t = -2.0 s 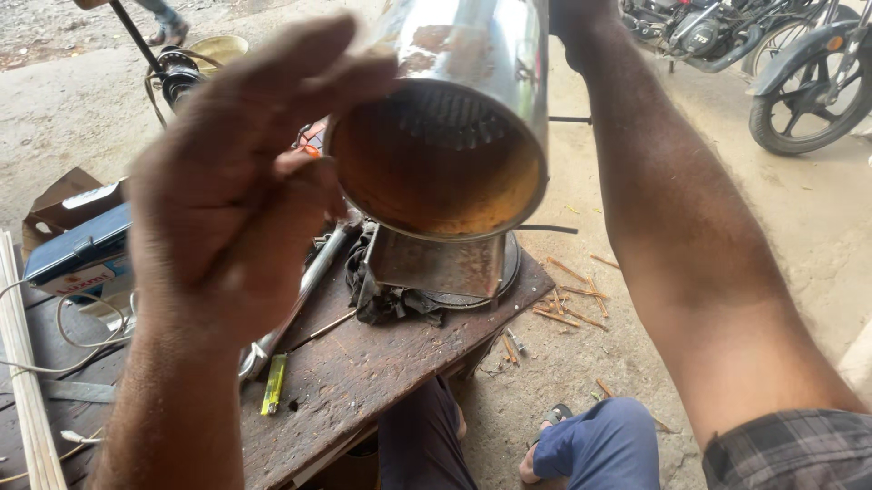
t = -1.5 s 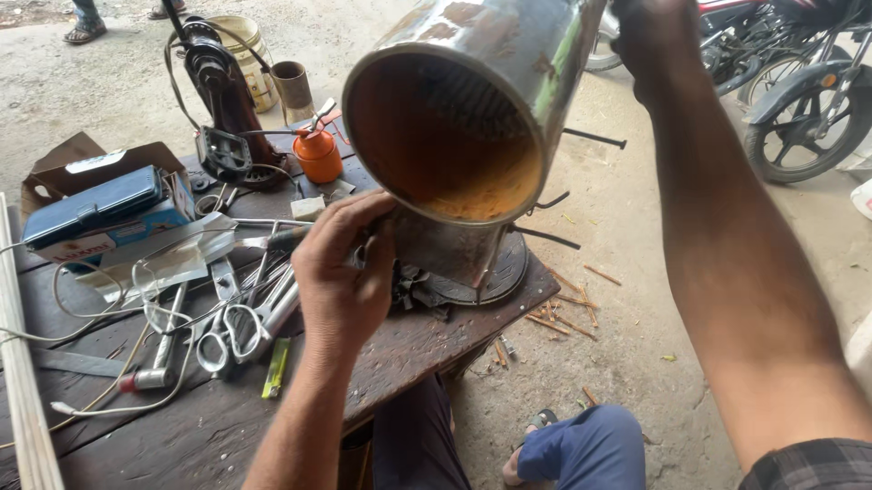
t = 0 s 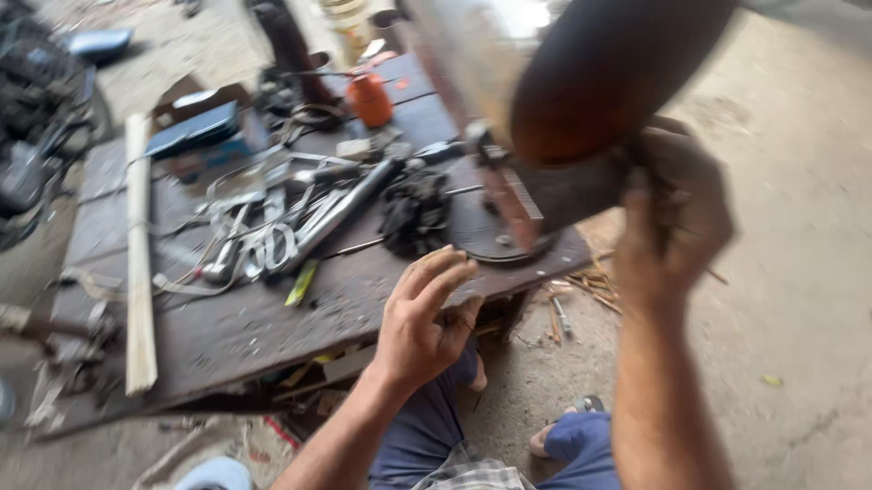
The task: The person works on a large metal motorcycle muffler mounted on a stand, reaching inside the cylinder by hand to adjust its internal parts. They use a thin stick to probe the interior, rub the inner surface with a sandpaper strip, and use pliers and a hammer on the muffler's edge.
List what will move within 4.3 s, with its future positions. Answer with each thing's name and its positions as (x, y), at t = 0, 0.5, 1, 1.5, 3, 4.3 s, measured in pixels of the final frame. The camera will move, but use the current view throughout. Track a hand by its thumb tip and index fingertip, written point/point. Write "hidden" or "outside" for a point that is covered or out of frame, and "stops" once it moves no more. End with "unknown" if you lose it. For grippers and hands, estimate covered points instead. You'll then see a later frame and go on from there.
large rusty metal muffler cylinder: (579, 61) (595, 36) (587, 11) (592, 23) (526, 68) (530, 76)
swivelling metal roller stand: (538, 204) (532, 173) (541, 161) (566, 186) stops
thin wooden stick: (358, 248) (366, 243) (366, 240) (304, 235) (476, 154) (469, 131)
black cloth rag: (416, 211) (416, 211) (416, 211) (375, 225) (426, 259) (426, 259)
left hand: (467, 295)/(457, 266) (338, 251)/(335, 240) (321, 242)/(325, 241) (222, 277)/(222, 277) outside outside
right hand: (641, 168)/(648, 145) (632, 180)/(643, 150) (631, 181)/(660, 156) (496, 323)/(498, 310) (535, 199)/(549, 169) (517, 164)/(535, 136)

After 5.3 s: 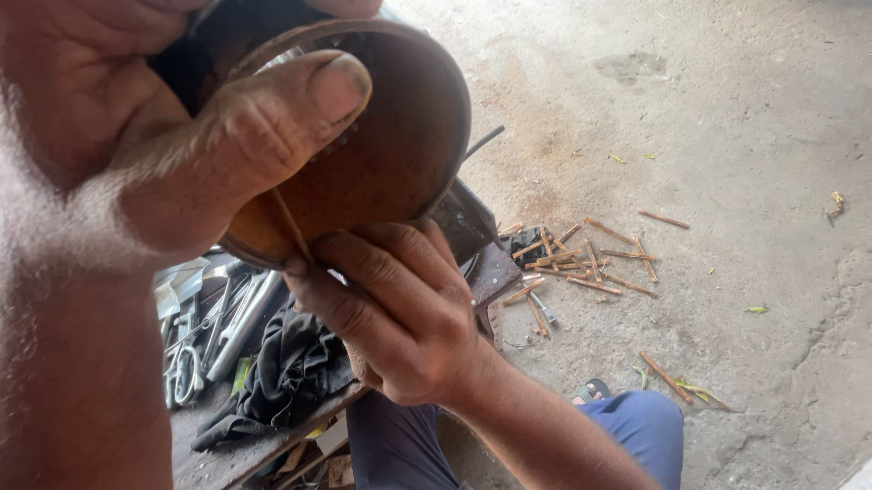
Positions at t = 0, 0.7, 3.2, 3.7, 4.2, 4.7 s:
large rusty metal muffler cylinder: (347, 143) (334, 136) hidden (312, 143) stops
thin wooden stick: (296, 231) (305, 208) (347, 178) (300, 225) (297, 215) (296, 209)
left hand: (281, 80)/(292, 13) (313, 84)/(307, 12) unknown
right hand: (302, 298)/(296, 267) (314, 282)/(315, 243) (375, 241)/(386, 220) (321, 285)/(330, 253) (322, 271)/(325, 241) (311, 268)/(315, 235)

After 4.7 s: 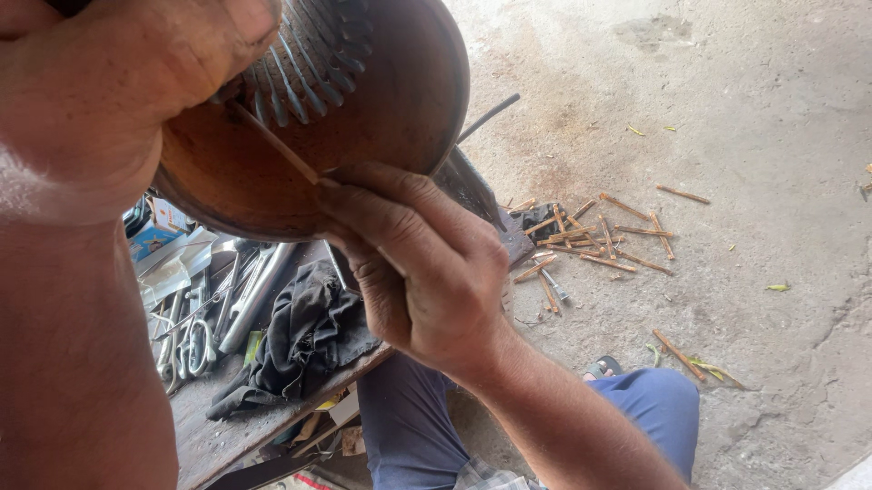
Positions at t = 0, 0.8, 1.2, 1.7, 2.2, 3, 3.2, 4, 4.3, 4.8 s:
large rusty metal muffler cylinder: (313, 106) (315, 95) (317, 90) (331, 82) (329, 94) (329, 87) (331, 89) (304, 95) stops
thin wooden stick: (297, 161) (268, 162) (279, 156) (297, 181) (307, 172) (276, 170) (273, 169) (262, 197) (264, 201) (282, 179)
left hand: (237, 76)/(223, 4) (229, 83)/(207, 15) (250, 75)/(232, 6) (321, 62)/outside (301, 81)/(286, 21) (303, 80)/(291, 25) (310, 80)/(299, 25) (242, 97)/(220, 38) (247, 100)/(226, 42) (267, 91)/(246, 37)
right hand: (315, 228)/(318, 190) (296, 256)/(286, 231) (309, 250)/(297, 221) (341, 252)/(323, 217) (345, 245)/(341, 217) (320, 259)/(305, 210) (299, 233)/(295, 193) (291, 280)/(294, 249) (294, 275)/(287, 252) (300, 249)/(298, 228)

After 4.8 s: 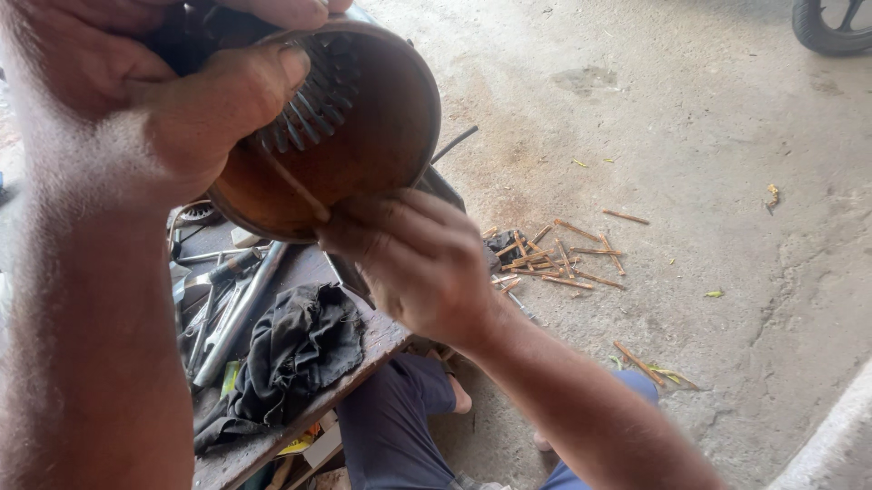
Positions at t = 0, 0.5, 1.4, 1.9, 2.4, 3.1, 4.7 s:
large rusty metal muffler cylinder: (324, 122) (253, 142) (242, 92) (238, 85) (341, 8) (246, 48) hidden
swivelling metal roller stand: (436, 191) (291, 282) (264, 251) (266, 251) (345, 156) (290, 183) (380, 276)
thin wooden stick: (300, 191) (469, 226) (621, 309) (531, 235) (723, 268) (597, 272) (620, 191)
left hand: (290, 118)/(279, 76) (210, 132)/(189, 89) (178, 136)/(156, 102) (194, 140)/(157, 95) (124, 43)/(96, 54) (493, 71)/outside unknown
right hand: (314, 251)/(312, 233) (547, 314)/(565, 282) (699, 373)/(698, 324) (597, 287)/(609, 259) (866, 330)/(811, 316) (659, 167)/(631, 156) (435, 155)/(455, 153)

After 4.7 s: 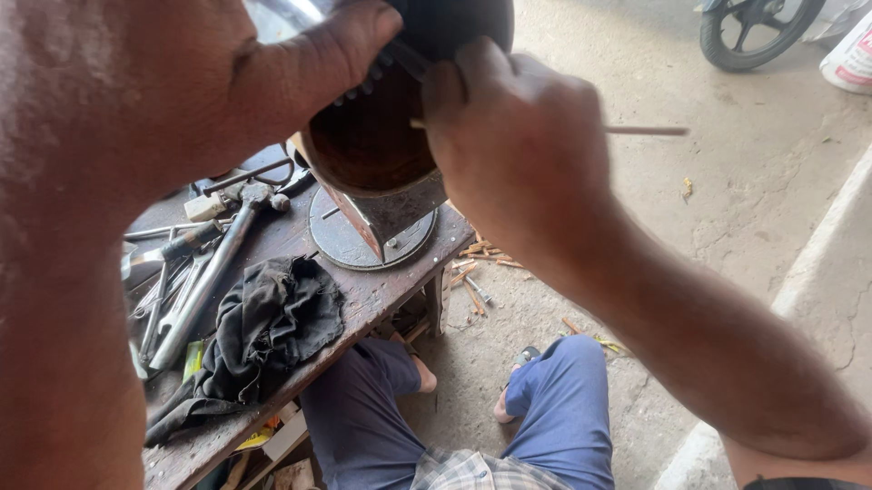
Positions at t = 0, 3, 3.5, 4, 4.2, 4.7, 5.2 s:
swivelling metal roller stand: (388, 218) hidden hidden (394, 185) stops
thin wooden stick: (613, 131) (603, 386) (577, 401) (575, 407) (582, 403) (557, 399) (606, 397)
pale tapered strip: (406, 57) (508, 324) (469, 346) (471, 351) (479, 346) (452, 350) (475, 333)
right hand: (446, 98)/(465, 96) (568, 383)/(573, 377) (540, 400)/(546, 395) (538, 405)/(544, 400) (543, 403)/(551, 398) (521, 402)/(531, 394) (553, 389)/(568, 382)

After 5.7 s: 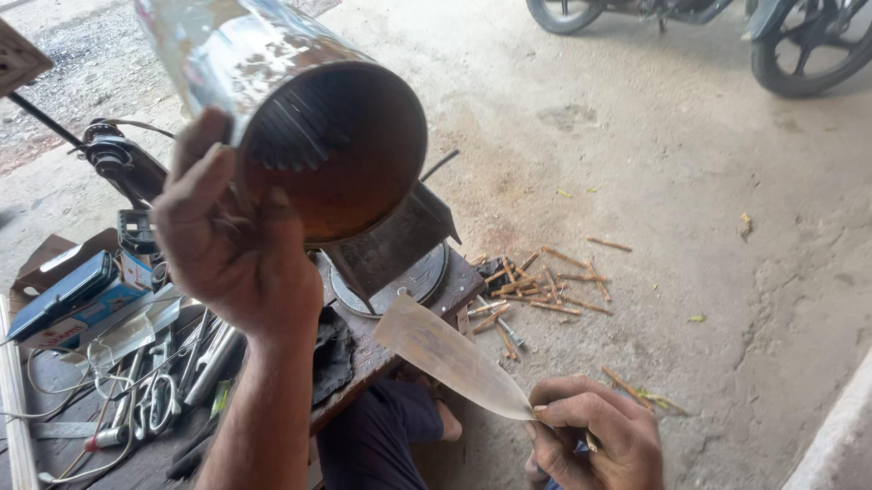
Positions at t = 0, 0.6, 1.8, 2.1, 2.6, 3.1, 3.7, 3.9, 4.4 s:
large rusty metal muffler cylinder: (300, 116) (289, 106) (289, 106) (289, 106) (289, 106) (289, 106) (314, 118) (320, 114) (320, 111)
thin wooden stick: (589, 441) hidden (475, 388) (462, 407) (421, 440) (400, 304) (379, 164) (386, 165) (377, 171)
pale tapered strip: (447, 354) (453, 394) (391, 391) (394, 372) (384, 361) (363, 277) hidden hidden hidden
left hand: (270, 190)/(229, 164) (387, 429)/(390, 378) (360, 415)/(377, 384) (356, 379)/(361, 363) (329, 350)/(334, 327) (286, 290)/(278, 264) (333, 14)/(347, 15) (342, 19)/(351, 15) (338, 21)/(344, 14)
right hand: (532, 421)/(550, 420) (541, 426)/(562, 419) (400, 420)/(398, 380) (399, 407)/(384, 353) (396, 427)/(342, 384) (429, 340)/(363, 292) (381, 185)/(339, 159) (386, 184)/(353, 163) (395, 185)/(358, 172)

